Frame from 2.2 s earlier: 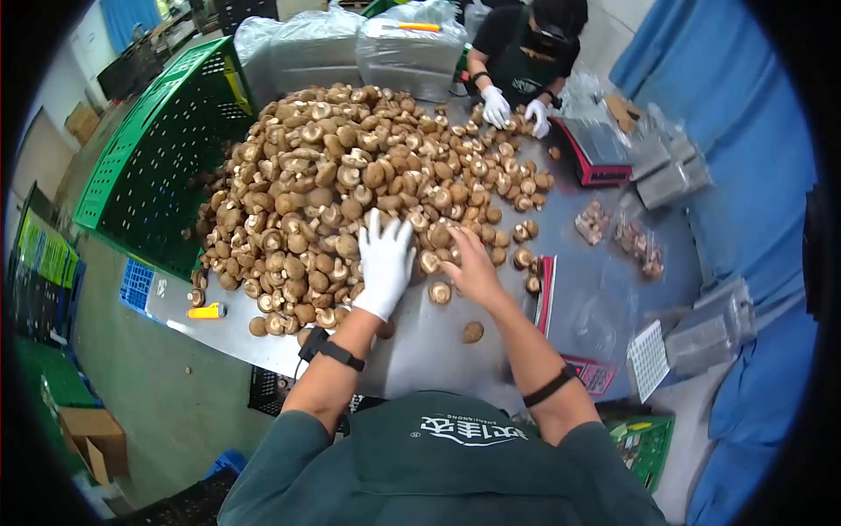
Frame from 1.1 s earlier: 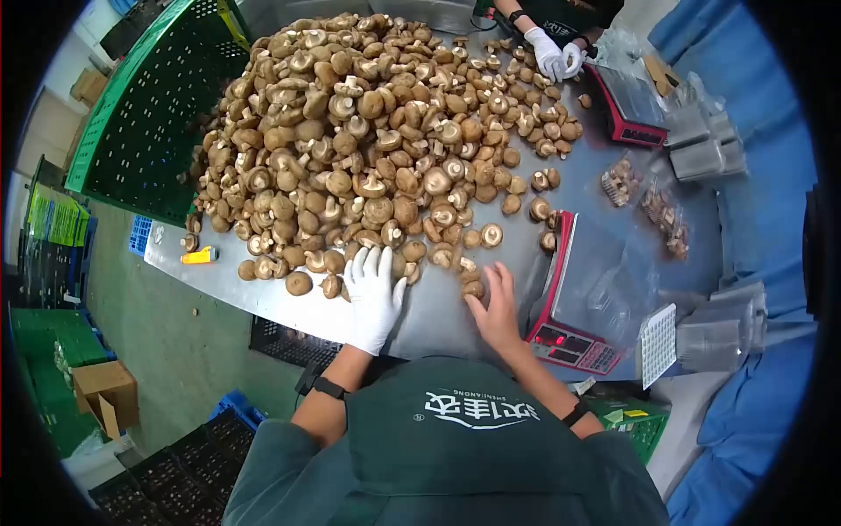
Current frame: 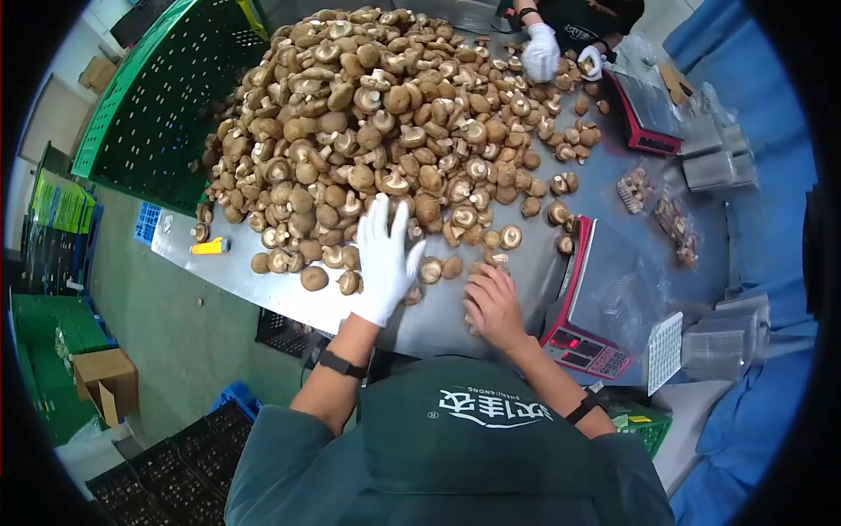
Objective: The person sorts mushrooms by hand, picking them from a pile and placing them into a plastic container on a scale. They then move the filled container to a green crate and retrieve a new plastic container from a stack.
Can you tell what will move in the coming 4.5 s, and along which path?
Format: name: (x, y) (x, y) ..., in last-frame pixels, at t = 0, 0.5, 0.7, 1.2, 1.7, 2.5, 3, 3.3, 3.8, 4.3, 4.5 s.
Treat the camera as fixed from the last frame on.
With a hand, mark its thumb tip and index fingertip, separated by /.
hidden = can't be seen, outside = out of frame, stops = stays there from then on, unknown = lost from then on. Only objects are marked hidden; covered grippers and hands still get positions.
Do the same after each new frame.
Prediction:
large brown mushroom: hidden hidden hidden hidden (408, 244) (411, 269) (458, 306) (407, 325) hidden hidden hidden
handful of brown mushrooms: hidden (464, 273) (454, 272) (458, 279) (458, 279) (458, 279) (458, 279) (458, 279) (450, 280) (455, 289) (450, 288)
brown mushroom: hidden hidden hidden (493, 326) (501, 318) (504, 304) hidden hidden hidden hidden hidden
left hand: (422, 244)/(405, 205) (456, 321)/(459, 301) (457, 317)/(463, 304) (408, 254)/(418, 228) (389, 237)/(408, 239) (416, 286)/(396, 246) (464, 310)/(458, 293) (405, 328)/(403, 312) (316, 316)/(306, 304) (444, 312)/(442, 264) (426, 314)/(411, 257)
right hand: (468, 305)/(469, 289) (492, 290)/(506, 265) (474, 297)/(477, 273) (504, 316)/(512, 293) (495, 322)/(511, 293) (489, 308)/(506, 278) (462, 323)/(463, 291) (475, 327)/(475, 303) (482, 285)/(488, 260) (510, 296)/(517, 276) (498, 323)/(516, 290)

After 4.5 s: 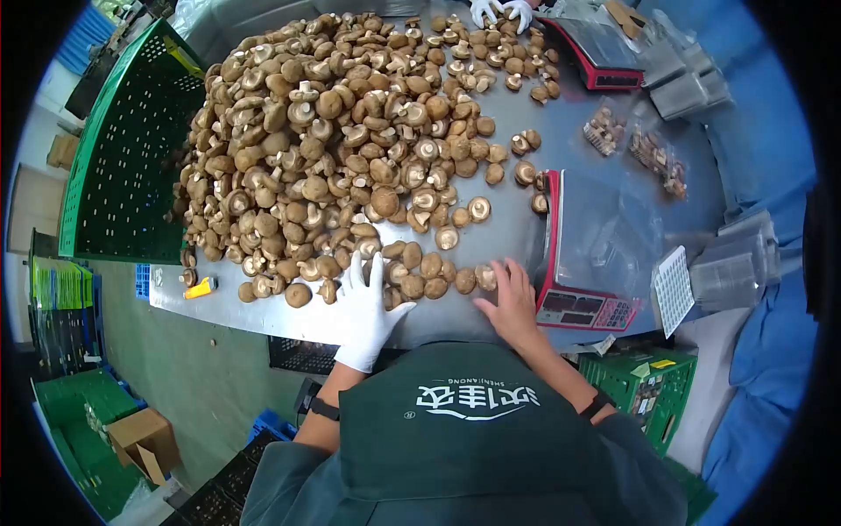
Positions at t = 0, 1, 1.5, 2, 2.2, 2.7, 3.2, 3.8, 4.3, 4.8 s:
handful of brown mushrooms: (427, 275) (433, 272) (567, 259) (625, 263) stops
left hand: (409, 306)/(378, 254) (420, 297)/(410, 254) (551, 283)/(568, 231) (602, 248)/(619, 228) (513, 278)/(519, 245) (497, 288)/(493, 284) (441, 296)/(437, 271) (465, 217)/(467, 211) (282, 302)/(264, 291) (366, 304)/(341, 282)
right hand: (485, 298)/(495, 262) (436, 304)/(433, 256) (570, 290)/(604, 236) (639, 275)/(655, 249) (651, 267)/(655, 251) (633, 282)/(632, 270) (497, 293)/(491, 276) (494, 309)/(481, 287) (470, 226)/(477, 199) (438, 279)/(432, 236)

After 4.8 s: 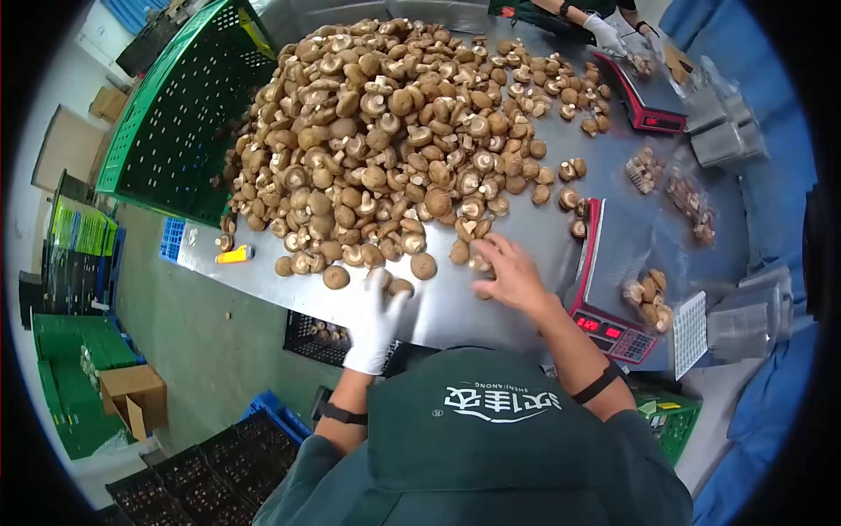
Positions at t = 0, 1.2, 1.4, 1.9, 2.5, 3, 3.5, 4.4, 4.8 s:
small bunch of brown mushrooms: (478, 259) (500, 266) (552, 267) (657, 279) hidden hidden hidden hidden hidden
brown mushroom: hidden (418, 255) (427, 270) (487, 267) (665, 285) (657, 284) hidden hidden hidden
brown mushroom with pale underside: hidden hidden hidden hidden hidden hidden (666, 301) (662, 300) (646, 303)
left hand: (404, 295)/(384, 270) (431, 281)/(429, 257) (423, 267)/(429, 245) (491, 261)/(504, 235) (642, 321)/(673, 285) (641, 302)/(659, 256) (590, 266)/(603, 233) (486, 275)/(503, 251) (575, 282)/(578, 270)
right hand: (477, 282)/(478, 241) (493, 285)/(492, 268) (546, 289)/(545, 273) (661, 300)/(670, 278) (665, 300)/(678, 285) (665, 304)/(675, 290) (681, 306)/(691, 294) (651, 305)/(663, 277) (632, 315)/(651, 282)

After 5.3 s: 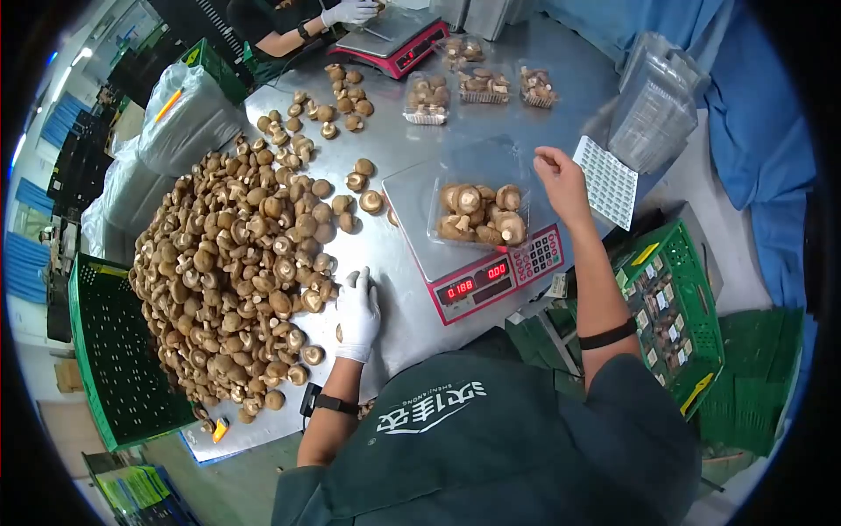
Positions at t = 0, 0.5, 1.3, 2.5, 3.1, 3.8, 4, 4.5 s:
clear plastic clamshell container: (481, 210) (479, 208) (479, 205) (682, 322) (660, 270) (660, 270) (660, 270) hidden
clear plastic clamshell container: hidden hidden hidden hidden hidden (671, 85) (678, 66) (481, 200)
left hand: (372, 290)/(365, 269) (419, 246)/(413, 240) (439, 244)/(442, 252) (538, 322)/(539, 323) (523, 323)/(526, 322) (438, 359)/(446, 354) (437, 368)/(444, 361) (369, 362)/(361, 351)
right hand: (533, 160)/(536, 150) (518, 158)/(529, 139) (524, 225)/(520, 240) (684, 335)/(677, 336) (670, 251)/(673, 249) (667, 98)/(667, 98) (694, 78)/(691, 73) (521, 242)/(522, 237)

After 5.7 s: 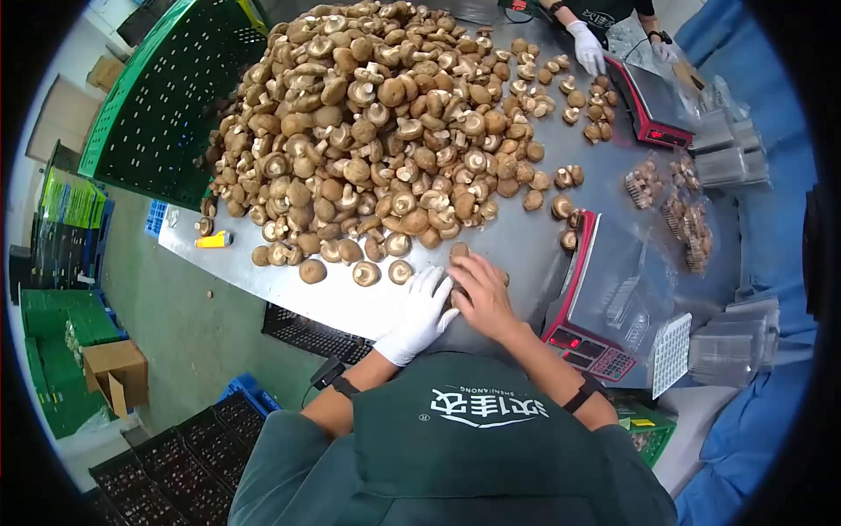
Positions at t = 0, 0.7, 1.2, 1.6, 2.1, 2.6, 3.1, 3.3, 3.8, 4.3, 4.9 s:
brown mushroom with white stem: hidden hidden (445, 260) (432, 297) (434, 298) (431, 303) (436, 303) (433, 292) hidden hidden hidden
handful of brown mushrooms: hidden hidden hidden hidden hidden hidden (467, 301) (456, 298) (449, 275) (477, 278) (640, 321)
left hand: (453, 309)/(449, 278) (427, 204)/(437, 188) (432, 274)/(427, 253) (436, 315)/(421, 280) (434, 311)/(427, 280) (466, 226)/(467, 186) (430, 314)/(442, 288) (436, 329)/(438, 287) (439, 299)/(429, 254) (478, 302)/(470, 255) (635, 338)/(659, 302)
right hand: (456, 294)/(452, 269) (492, 284)/(494, 264) (449, 284)/(453, 262) (440, 304)/(437, 289) (465, 311)/(478, 267) (454, 307)/(464, 266) (474, 311)/(478, 280) (469, 319)/(474, 283) (461, 297)/(458, 250) (497, 297)/(501, 265) (639, 346)/(663, 319)

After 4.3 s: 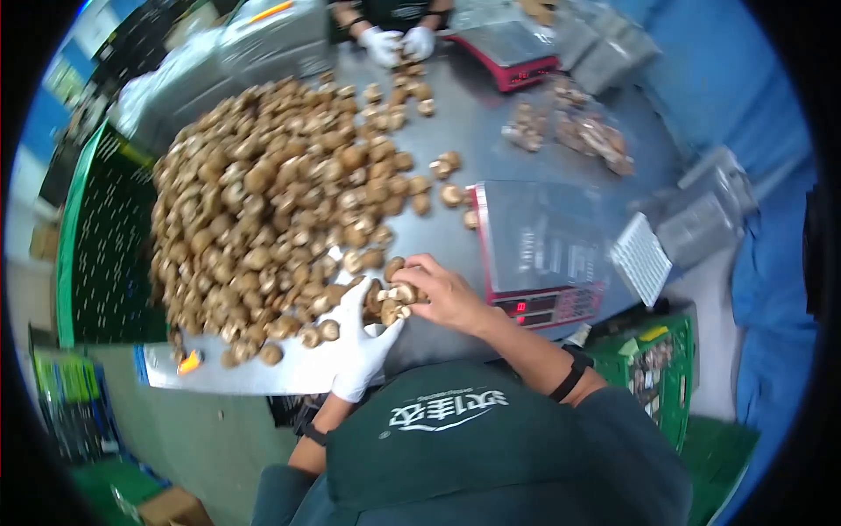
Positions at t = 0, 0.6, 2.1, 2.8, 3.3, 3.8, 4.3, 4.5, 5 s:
handful of brown mushrooms: (392, 297) (575, 252) (559, 238) stops
small bunch of brown mushrooms: hidden hidden (335, 295) (398, 293) (540, 248) (557, 228) (560, 222) (551, 226) (551, 226)
left hand: (398, 318)/(367, 283) (572, 272)/(579, 226) (340, 304)/(322, 279) (362, 273)/(388, 260) (526, 221)/(542, 218) (543, 238)/(549, 208) (540, 241)/(549, 215) (527, 210)/(515, 182) (401, 272)/(399, 248)
right hand: (411, 306)/(396, 278) (584, 277)/(594, 239) (422, 323)/(418, 302) (398, 347)/(401, 289) (534, 258)/(548, 233) (558, 245)/(569, 219) (575, 216)/(577, 210) (578, 225)/(583, 214) (594, 262)/(602, 238)

